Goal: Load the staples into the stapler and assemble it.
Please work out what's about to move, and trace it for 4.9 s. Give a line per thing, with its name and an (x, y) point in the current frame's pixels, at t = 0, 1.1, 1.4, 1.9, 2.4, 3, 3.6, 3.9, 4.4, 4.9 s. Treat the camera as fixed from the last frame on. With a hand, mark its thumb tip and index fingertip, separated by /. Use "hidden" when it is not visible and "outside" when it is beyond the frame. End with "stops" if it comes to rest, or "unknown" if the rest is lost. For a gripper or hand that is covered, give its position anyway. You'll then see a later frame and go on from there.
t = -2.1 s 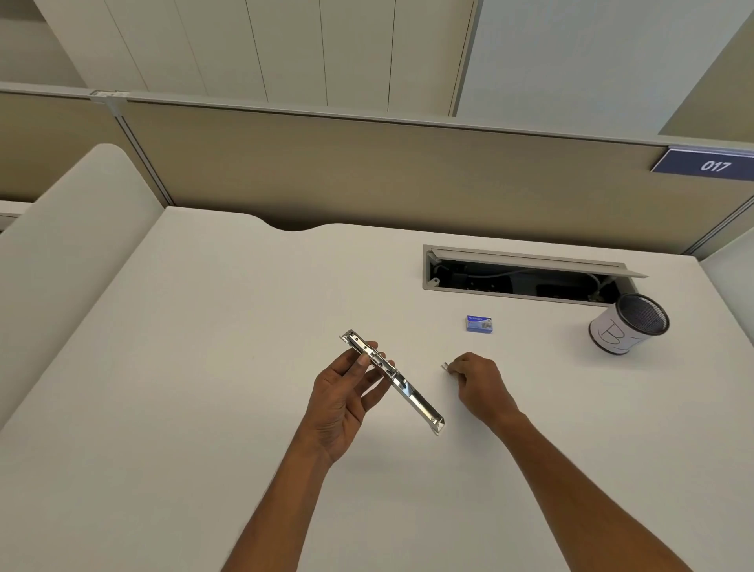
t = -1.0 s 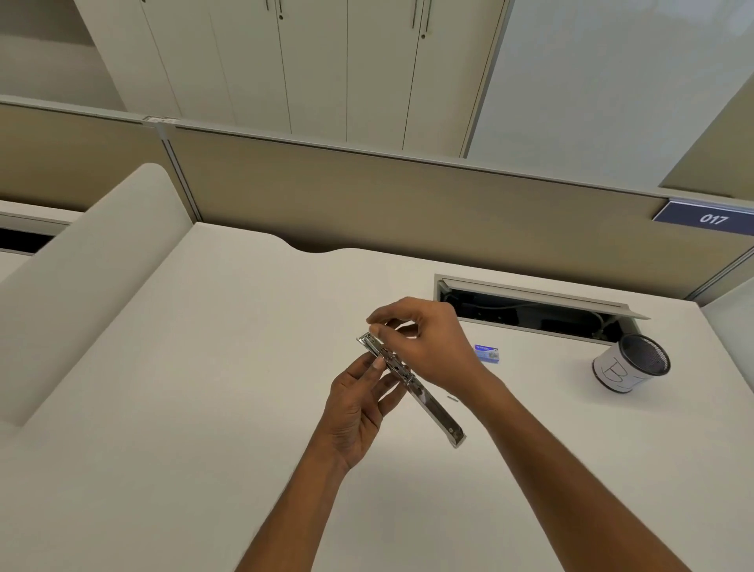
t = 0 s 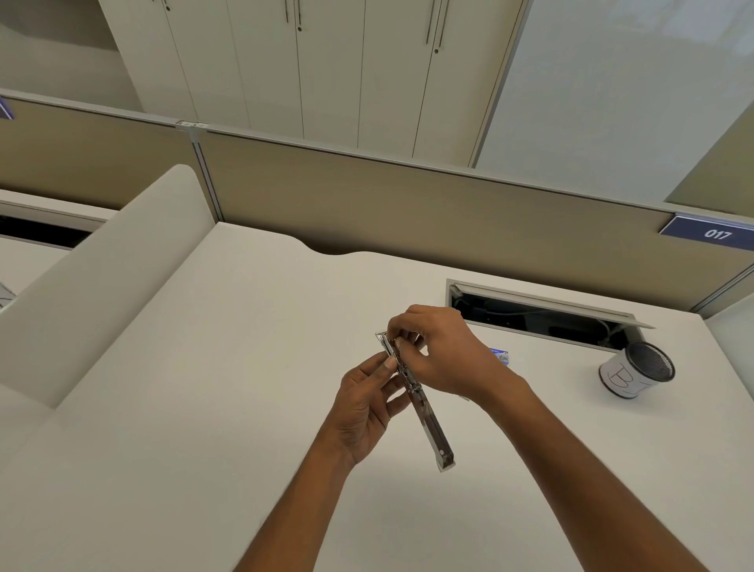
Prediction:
silver metal stapler: (416, 395) (417, 420) (416, 416) (409, 396) (417, 392) (424, 386) (412, 381) (412, 384) (421, 389) (435, 394)
strip of staples: (464, 396) (464, 396) (464, 396) (464, 396) (464, 396) (464, 396) (471, 397) (466, 395) (457, 403) (460, 339)
left hand: (403, 359)/(412, 354) (406, 373)/(420, 367) (402, 371)/(414, 365) (391, 367)/(402, 357) (407, 369)/(414, 356) (403, 363)/(409, 351) (386, 363)/(395, 351) (387, 365)/(395, 354) (397, 367)/(404, 356) (411, 366)/(420, 358)
right hand: (400, 339)/(389, 341) (410, 378)/(405, 373) (394, 373)/(403, 369) (416, 388)/(415, 385) (426, 392)/(424, 381) (449, 355)/(446, 344) (473, 405)/(474, 391) (469, 401)/(467, 399) (463, 407)/(457, 402) (460, 341)/(449, 331)

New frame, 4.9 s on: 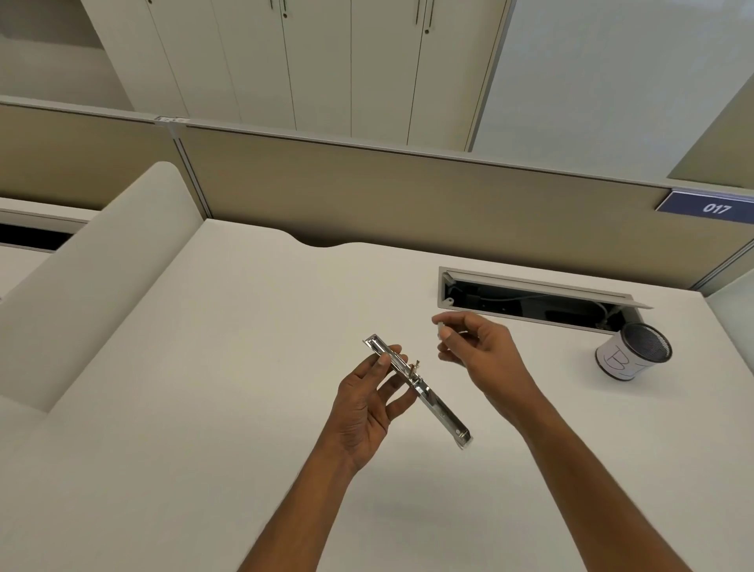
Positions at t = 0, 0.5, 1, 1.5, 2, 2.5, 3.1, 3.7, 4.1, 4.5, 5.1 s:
silver metal stapler: (418, 386) (422, 393) (422, 400) (422, 404) (420, 405) (419, 402) (422, 406) stops
strip of staples: (442, 329) (404, 352) (407, 363) hidden hidden hidden hidden hidden hidden hidden hidden
left hand: (393, 358)/(403, 350) (401, 357)/(414, 353) (404, 363)/(418, 362) (399, 366)/(414, 366) (396, 366)/(411, 361) (398, 363)/(413, 358) (398, 366)/(416, 362) (407, 369)/(420, 365) stops
right hand: (443, 331)/(432, 321) (413, 350)/(411, 343) (409, 363)/(402, 352) (408, 365)/(402, 358) (408, 370)/(397, 363) (412, 368)/(400, 360) (414, 379)/(398, 369) (412, 365)/(404, 363) (413, 380)/(405, 374) (413, 369)/(406, 368) (412, 376)/(400, 370)

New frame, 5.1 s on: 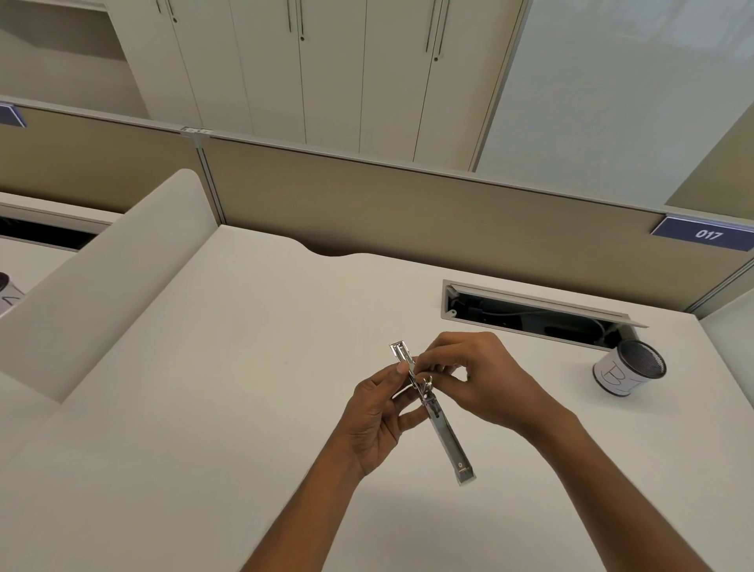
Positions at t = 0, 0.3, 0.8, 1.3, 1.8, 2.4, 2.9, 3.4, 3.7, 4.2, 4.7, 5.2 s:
silver metal stapler: (432, 405) (433, 405) (427, 404) (426, 401) (431, 402) (425, 389) (427, 391) (420, 394) (421, 397) (410, 383) (420, 384) (406, 372)
left hand: (416, 366)/(429, 364) (420, 369)/(431, 365) (410, 365)/(422, 362) (408, 369)/(419, 360) (411, 368)/(423, 362) (405, 356)/(418, 347) (413, 357)/(422, 351) (401, 364)/(412, 356) (402, 364)/(415, 355) (384, 359)/(394, 346) (387, 365)/(393, 352) (400, 374)/(414, 362)
right hand: (421, 374)/(410, 368) (419, 371)/(410, 365) (421, 375)/(400, 368) (426, 371)/(402, 364) (419, 368)/(397, 354) (432, 342)/(420, 330) (412, 351)/(404, 350) (405, 360)/(396, 350) (403, 358)/(407, 349) (410, 397)/(419, 376) (439, 391)/(448, 365) (410, 372)/(404, 352)

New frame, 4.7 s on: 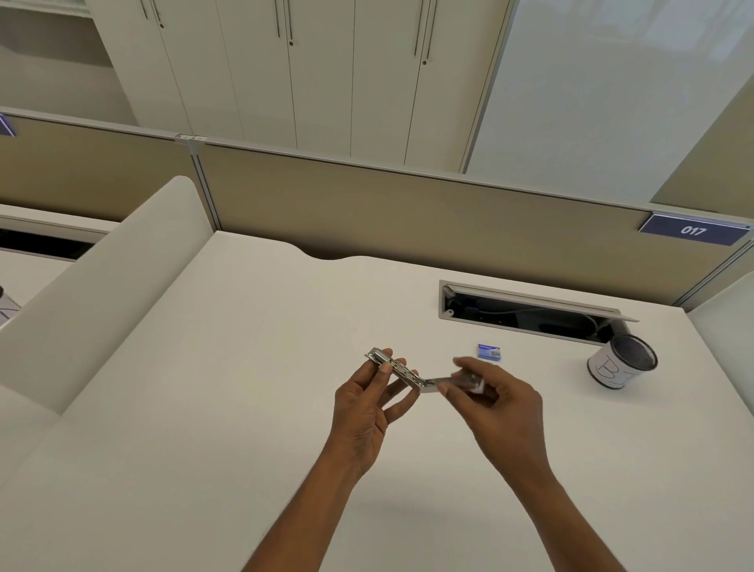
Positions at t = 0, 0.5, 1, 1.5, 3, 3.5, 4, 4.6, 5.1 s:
silver metal stapler: (424, 382) (410, 371) (407, 375) (403, 375) (434, 383) (449, 385) (449, 389) stops
left hand: (391, 365)/(397, 353) (404, 373)/(417, 361) (411, 362)/(425, 367) (408, 368)/(422, 373) (435, 370)/(442, 375) (435, 370)/(445, 368) (430, 372)/(440, 372) (433, 368)/(442, 365) (440, 365)/(439, 383)
right hand: (443, 388)/(452, 363) (415, 371)/(408, 352) (415, 374)/(401, 377) (415, 377)/(396, 376) (434, 380)/(420, 376) (437, 383)/(432, 393) (432, 385)/(439, 395) (450, 361)/(428, 375) (443, 363)/(430, 386)

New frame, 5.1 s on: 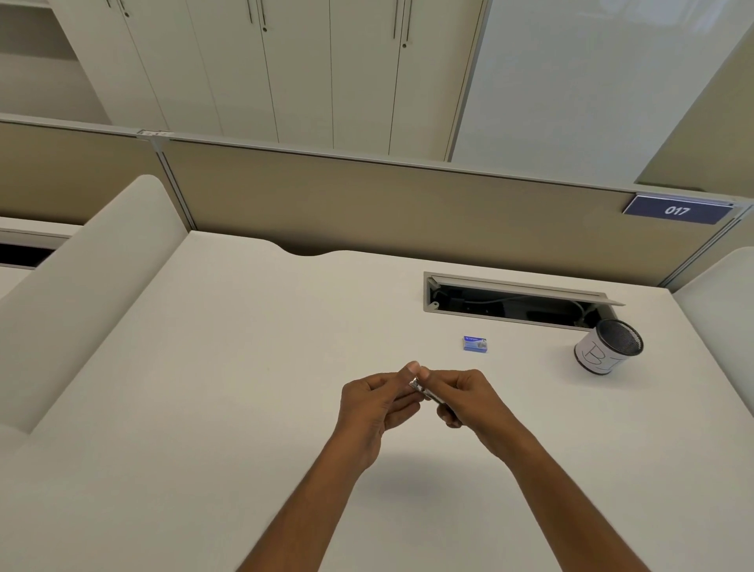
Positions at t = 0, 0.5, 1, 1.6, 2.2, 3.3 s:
silver metal stapler: (431, 394) (441, 383) (440, 370) (438, 336) (444, 348) (442, 351)
left hand: (418, 366)/(419, 382) (423, 360)/(420, 370) (427, 348)/(423, 362) (399, 317)/(408, 340) (406, 372)/(393, 350) (404, 378)/(393, 354)
right hand: (421, 363)/(410, 386) (428, 386)/(427, 372) (435, 372)/(434, 367) (443, 354)/(450, 340) (442, 353)/(445, 367) (441, 372)/(446, 374)

